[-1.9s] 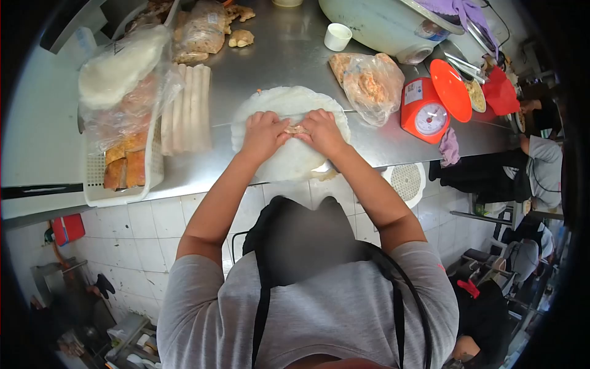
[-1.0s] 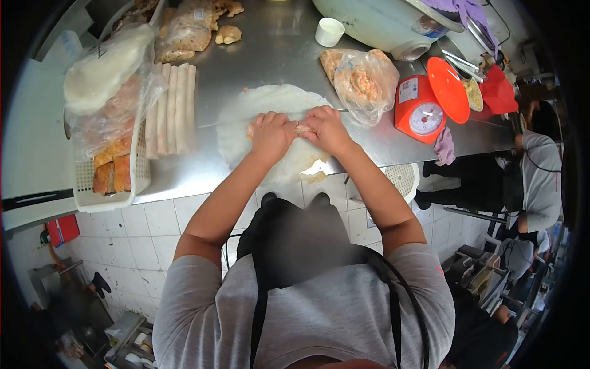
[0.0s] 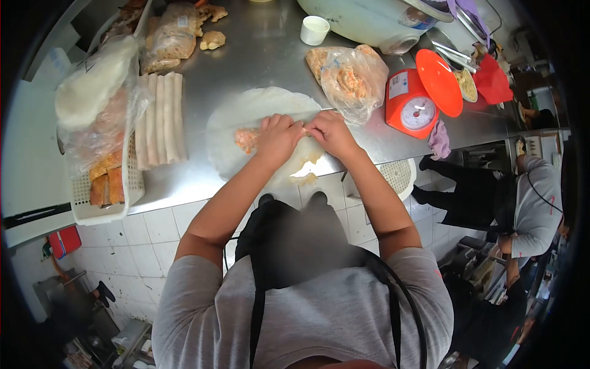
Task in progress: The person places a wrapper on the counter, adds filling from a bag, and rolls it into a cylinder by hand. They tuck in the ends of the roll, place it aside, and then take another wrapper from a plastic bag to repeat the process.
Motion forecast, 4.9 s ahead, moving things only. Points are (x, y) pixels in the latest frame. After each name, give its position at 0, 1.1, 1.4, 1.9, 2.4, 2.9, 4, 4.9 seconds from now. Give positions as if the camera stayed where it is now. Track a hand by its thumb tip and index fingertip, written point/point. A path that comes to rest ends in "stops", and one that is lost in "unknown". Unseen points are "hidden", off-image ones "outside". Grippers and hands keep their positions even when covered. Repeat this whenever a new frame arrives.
round white wrapper with meat filling: (269, 136) (263, 137) (260, 139) (268, 139) (266, 137) (261, 138) (256, 139) (254, 139)
small purple cloth: (440, 140) (440, 140) (440, 140) (440, 140) (381, 141) (371, 137) stops
left hand: (300, 137)/(301, 126) (262, 144)/(261, 127) (251, 149)/(252, 132) (248, 149)/(247, 128) (246, 146)/(249, 127) (244, 147)/(246, 129) (227, 149)/(227, 135) (218, 149)/(218, 137)
right hand: (309, 137)/(308, 129) (272, 143)/(271, 131) (261, 145)/(259, 130) (404, 127)/(408, 124) (378, 158)/(376, 152) (281, 150)/(279, 134) (233, 149)/(232, 142) (231, 144)/(233, 138)

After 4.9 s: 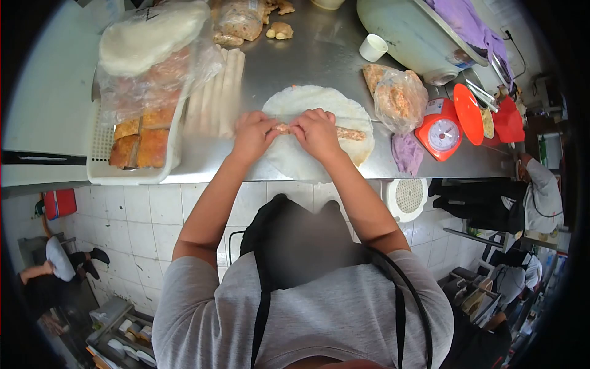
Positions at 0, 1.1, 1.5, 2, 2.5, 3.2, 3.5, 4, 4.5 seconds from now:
left hand: (274, 134)/(277, 122) (299, 136)/(301, 123) (319, 137)/(322, 128) (298, 138)/(300, 126) (284, 136)/(283, 125) (284, 138)/(284, 124) (293, 174)/(299, 152) (301, 156)/(302, 150) (297, 130)/(292, 128)
right hand: (291, 132)/(294, 127) (315, 134)/(317, 122) (324, 139)/(325, 129) (347, 140)/(347, 131) (363, 141)/(366, 129) (361, 141)/(363, 131) (352, 147)/(358, 133) (339, 165)/(336, 153) (345, 146)/(344, 134)

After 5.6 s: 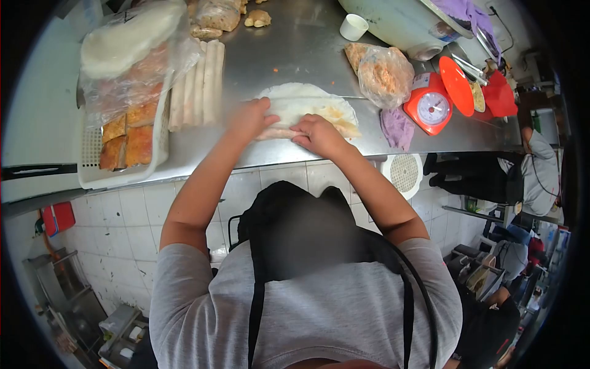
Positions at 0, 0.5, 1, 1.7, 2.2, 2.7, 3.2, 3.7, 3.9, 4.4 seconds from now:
left hand: (275, 119)/(265, 110) (269, 97)/(263, 84) (270, 97)/(262, 82) (286, 95)/(281, 75) (253, 100)/(242, 77) (302, 105)/(301, 82) (301, 106)/(300, 83) (305, 105)/(307, 79) (332, 107)/(328, 77) (333, 107)/(326, 75)
right hand: (296, 140)/(294, 131) (277, 143)/(275, 132) (264, 145)/(268, 134) (286, 146)/(289, 133) (291, 144)/(292, 132) (283, 144)/(284, 133) (305, 147)/(306, 135) (331, 143)/(330, 132) (324, 143)/(325, 131) (331, 142)/(331, 131)

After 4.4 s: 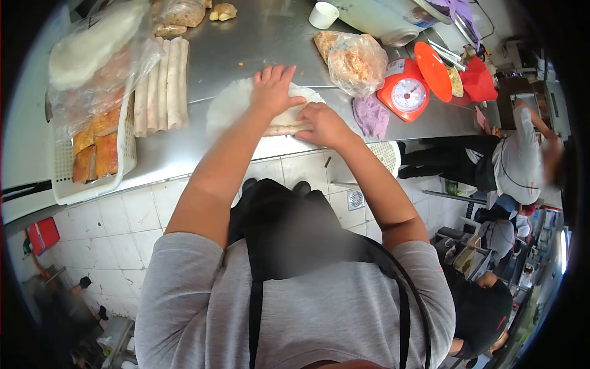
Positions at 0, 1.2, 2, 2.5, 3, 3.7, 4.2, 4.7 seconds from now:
round white wrapper with meat filling: (269, 116) (269, 116) (266, 116) (257, 121) (257, 123) (267, 122) (266, 116) (264, 115)
left hand: (302, 99)/(293, 66) (303, 100)/(292, 68) (287, 59)/(283, 48) (217, 149)/(218, 137) (218, 151)/(219, 142) (230, 145)/(227, 135) (249, 136)/(256, 127) (255, 138)/(256, 126)
right hand: (301, 135)/(301, 123) (288, 137)/(291, 125) (267, 138)/(268, 128) (249, 144)/(251, 133) (232, 149)/(233, 139) (309, 133)/(308, 126) (282, 136)/(280, 124) (267, 136)/(265, 124)

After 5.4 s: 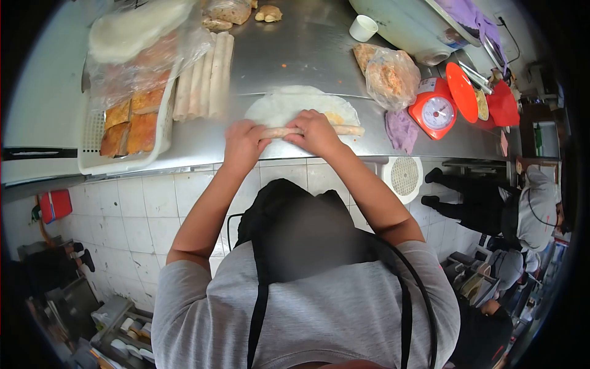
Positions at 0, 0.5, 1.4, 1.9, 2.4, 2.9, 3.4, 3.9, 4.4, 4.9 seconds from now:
round white wrapper with meat filling: (297, 121) (297, 124) (304, 118) (303, 117) (302, 112) (303, 112) (308, 109) (305, 106) (308, 108) (309, 108)
left hand: (266, 142)/(265, 129) (265, 144)/(263, 130) (293, 136)/(297, 122) (290, 128)/(292, 118) (290, 113)/(290, 106) (294, 122)/(296, 112) (284, 115)/(280, 110) (292, 110)/(293, 102) (305, 121)/(304, 102) (310, 117)/(308, 103)
right hand: (289, 140)/(289, 129) (333, 140)/(334, 129) (321, 135)/(320, 123) (312, 124)/(308, 117) (310, 124)/(310, 113) (307, 124)/(305, 110) (340, 116)/(338, 111) (323, 118)/(316, 106) (366, 44)/(365, 29) (359, 49)/(347, 46)

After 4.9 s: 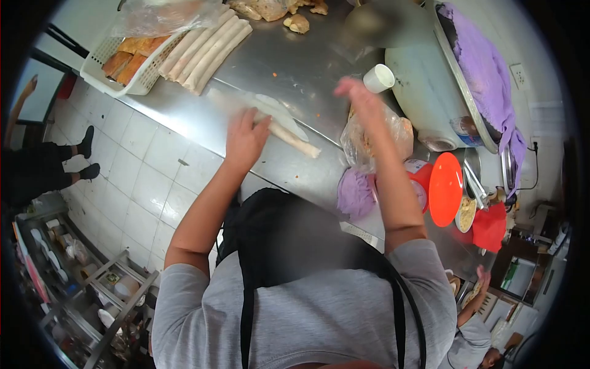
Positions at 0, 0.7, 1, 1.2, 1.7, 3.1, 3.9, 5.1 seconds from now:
round white wrapper with meat filling: (269, 123) (265, 120) (267, 120) (264, 121) (258, 118) (254, 116) (264, 117) (273, 108)
left hand: (266, 132)/(269, 118) (267, 132)/(268, 117) (267, 133)/(268, 116) (265, 132)/(264, 112) (234, 117)/(234, 102) (239, 121)/(237, 105) (245, 119)/(252, 110) (261, 111)/(267, 102)
right hand: (348, 90)/(341, 82) (282, 159)/(275, 117) (350, 91)/(362, 77) (367, 69)/(381, 67) (266, 139)/(257, 106) (268, 141)/(271, 94) (270, 138)/(276, 120) (285, 116)/(286, 105)

